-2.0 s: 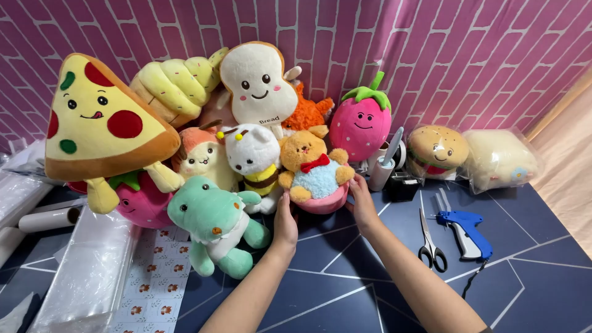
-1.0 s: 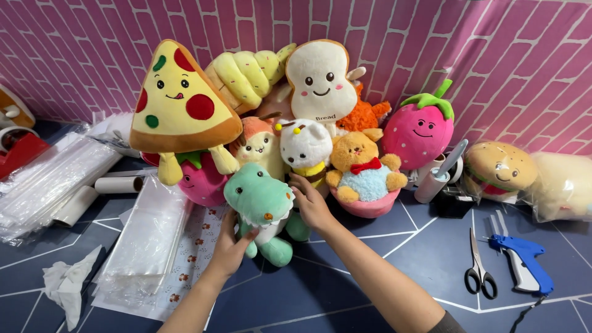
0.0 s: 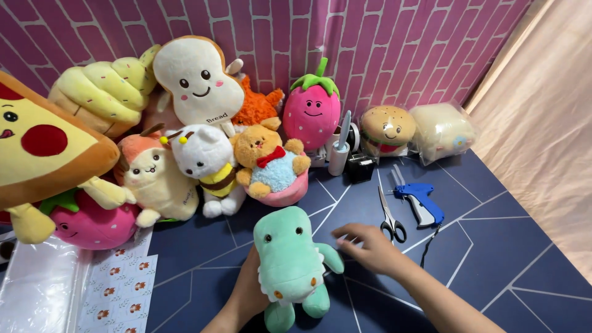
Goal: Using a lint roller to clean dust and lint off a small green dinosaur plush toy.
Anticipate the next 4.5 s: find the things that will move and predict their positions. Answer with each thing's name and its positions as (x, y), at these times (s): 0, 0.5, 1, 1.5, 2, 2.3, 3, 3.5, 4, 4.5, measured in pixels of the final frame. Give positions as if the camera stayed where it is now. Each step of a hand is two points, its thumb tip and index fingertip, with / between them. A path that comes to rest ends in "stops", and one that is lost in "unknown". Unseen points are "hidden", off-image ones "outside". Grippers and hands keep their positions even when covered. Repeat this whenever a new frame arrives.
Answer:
green dinosaur plush toy: (291, 266) (278, 262) (274, 254) (275, 254) (274, 254) (272, 251) (284, 257) (283, 253) stops
white lint roller with light blue handle: (339, 153) (339, 153) (339, 153) (352, 179) (363, 179) (382, 181) (324, 233) (346, 206) (344, 211) (323, 230)
left hand: (290, 274)/(278, 234) (281, 273)/(269, 235) (276, 263)/(262, 228) (274, 261)/(261, 229) (275, 259)/(262, 227) (276, 256)/(263, 227) (267, 264)/(276, 246) (267, 263)/(271, 233) (259, 261)/(255, 222) (244, 267)/(261, 232)
right hand: (338, 241)/(331, 235) (416, 201)/(413, 202) (340, 125)/(344, 100) (380, 180)/(385, 178) (381, 200)/(381, 211) (385, 206)/(380, 233) (345, 251)/(341, 237) (363, 237)/(357, 234) (362, 241)/(357, 236) (344, 246)/(343, 236)

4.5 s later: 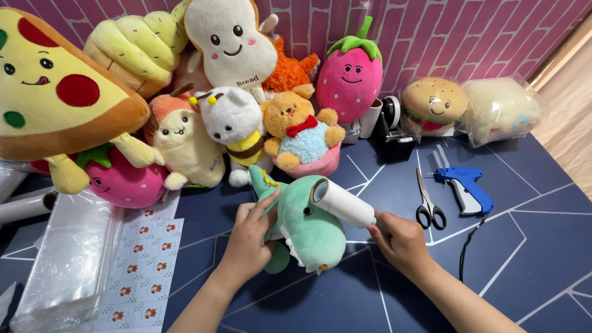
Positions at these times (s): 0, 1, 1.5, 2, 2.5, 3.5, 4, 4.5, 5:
green dinosaur plush toy: (303, 223) (312, 231) (313, 228) (310, 221) (301, 219) (302, 237) (294, 227) (290, 226) (290, 229)
white lint roller with light blue handle: (350, 207) (361, 186) (341, 209) (370, 186) (329, 234) (347, 206) (330, 250) (361, 225) (324, 256)
left hand: (266, 237)/(285, 203) (269, 239)/(297, 204) (271, 238)/(297, 203) (266, 241)/(289, 198) (272, 235)/(285, 196) (295, 239)/(296, 200) (294, 234)/(296, 199) (291, 228)/(293, 195) (294, 234)/(297, 205)
right hand: (372, 226)/(371, 216) (384, 212)/(385, 207) (370, 226)/(378, 223) (392, 212)/(390, 206) (359, 249)/(364, 245) (366, 234)/(365, 236) (356, 261)/(357, 259) (381, 248)/(384, 251) (351, 268)/(357, 263)

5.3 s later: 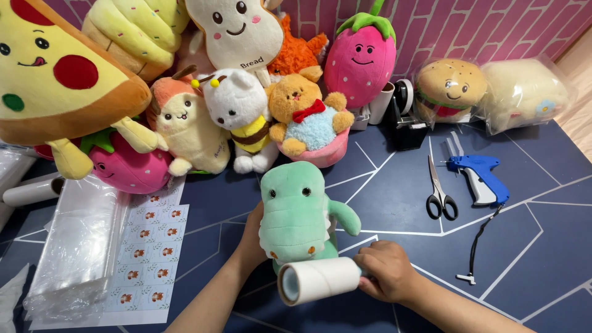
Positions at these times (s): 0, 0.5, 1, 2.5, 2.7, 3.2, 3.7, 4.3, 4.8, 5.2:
green dinosaur plush toy: (298, 216) (294, 217) (303, 213) (307, 221) (308, 223) (302, 250) (305, 250) (308, 236) (323, 242) (310, 221)
white lint roller with light blue handle: (326, 279) (324, 247) (337, 242) (351, 190) (359, 177) (345, 228) (369, 220) (381, 186) (372, 187) (336, 270)
left hand: (298, 221)/(302, 192) (297, 225)/(301, 199) (298, 224)/(304, 202) (285, 230)/(295, 197) (289, 229)/(293, 190) (302, 230)/(301, 198) (306, 236)/(311, 206) (293, 235)/(301, 204) (302, 248)/(311, 210) (277, 233)/(288, 191)
right hand: (359, 281)/(355, 265) (352, 259)/(358, 255) (365, 252)/(367, 239) (378, 219)/(376, 210) (384, 207)/(384, 208) (371, 235)/(368, 228) (392, 231)/(382, 229) (402, 216)/(400, 217) (403, 206)/(408, 201) (374, 262)/(385, 247)

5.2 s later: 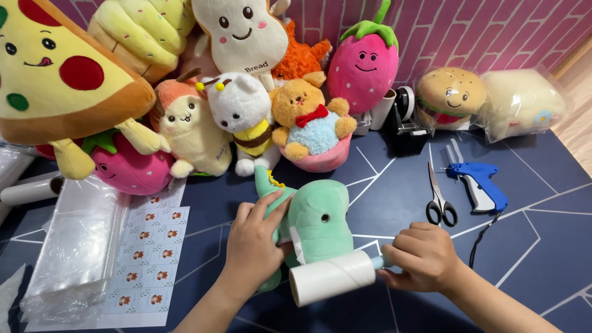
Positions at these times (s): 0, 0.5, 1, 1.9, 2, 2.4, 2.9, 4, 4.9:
green dinosaur plush toy: (313, 227) (311, 205) (311, 207) (301, 198) (301, 200) (299, 198) stops
white lint roller with light blue handle: (339, 276) (338, 173) (343, 179) (345, 163) (351, 155) (341, 183) (343, 179) (342, 174) (343, 172)
left hand: (280, 238)/(291, 196) (300, 210)/(283, 176) (292, 230)/(276, 178) (284, 208)/(278, 176) (286, 211)/(278, 175) (281, 206)/(276, 173) (283, 205)/(275, 170) (282, 208)/(275, 166) (284, 205)/(276, 163)
right hand: (377, 269)/(388, 254) (369, 183)/(369, 181) (372, 197)/(362, 190) (369, 188)/(369, 184) (373, 181)/(373, 179) (364, 201)/(366, 205) (360, 202)/(360, 206) (359, 194)/(359, 199) (359, 193)/(359, 197)

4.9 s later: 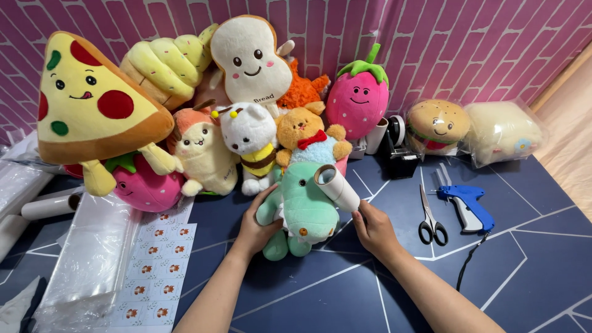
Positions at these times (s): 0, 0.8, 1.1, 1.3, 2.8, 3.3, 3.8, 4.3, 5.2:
green dinosaur plush toy: (300, 210) (300, 210) (301, 209) (302, 209) (300, 214) (300, 214) (305, 230) (293, 225) (290, 250)
white lint roller with light blue handle: (340, 191) (342, 191) (345, 191) (345, 191) (346, 172) (337, 186) (343, 217) (365, 177) (323, 235)
left hand: (285, 220)/(278, 181) (285, 221)/(277, 183) (287, 221)/(276, 183) (287, 220)/(276, 183) (281, 225)/(280, 195) (284, 225)/(281, 201) (289, 233)/(286, 195) (272, 236)/(274, 193) (281, 248)/(286, 225)
right hand: (355, 211)/(355, 214) (357, 209)/(358, 214) (359, 210)/(359, 212) (360, 211)/(358, 210) (364, 199)/(363, 199) (357, 208)/(357, 200) (369, 216)/(368, 213) (388, 196)/(384, 205) (347, 238)/(353, 241)

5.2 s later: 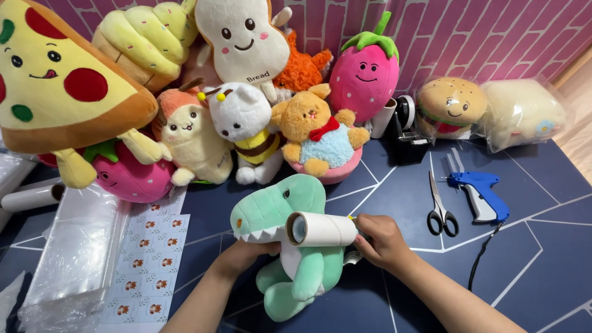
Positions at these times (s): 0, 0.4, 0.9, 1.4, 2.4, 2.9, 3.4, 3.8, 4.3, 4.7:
green dinosaur plush toy: (292, 245) (293, 243) (291, 238) (290, 243) (297, 228) (300, 229) (310, 252) (314, 259) (318, 257) (299, 248)
white lint roller with light blue handle: (327, 230) (327, 214) (339, 215) (334, 185) (339, 190) (335, 185) (332, 197) (346, 237) (352, 183) (319, 223)
left hand: (283, 244)/(287, 218) (292, 250)/(293, 223) (287, 244)/(284, 225) (294, 252)/(290, 228) (294, 256)/(281, 204) (300, 249)/(298, 227) (302, 257)/(308, 235) (307, 258)/(317, 237) (307, 260)/(326, 233) (303, 252)/(320, 223)
right hand: (354, 234)/(360, 237) (355, 226)/(358, 226) (362, 221)/(369, 230) (357, 208)/(360, 224) (359, 216)/(349, 216) (360, 206)/(365, 219) (361, 211)/(370, 213) (375, 230)/(383, 232) (384, 202)/(392, 209) (348, 234)/(360, 238)

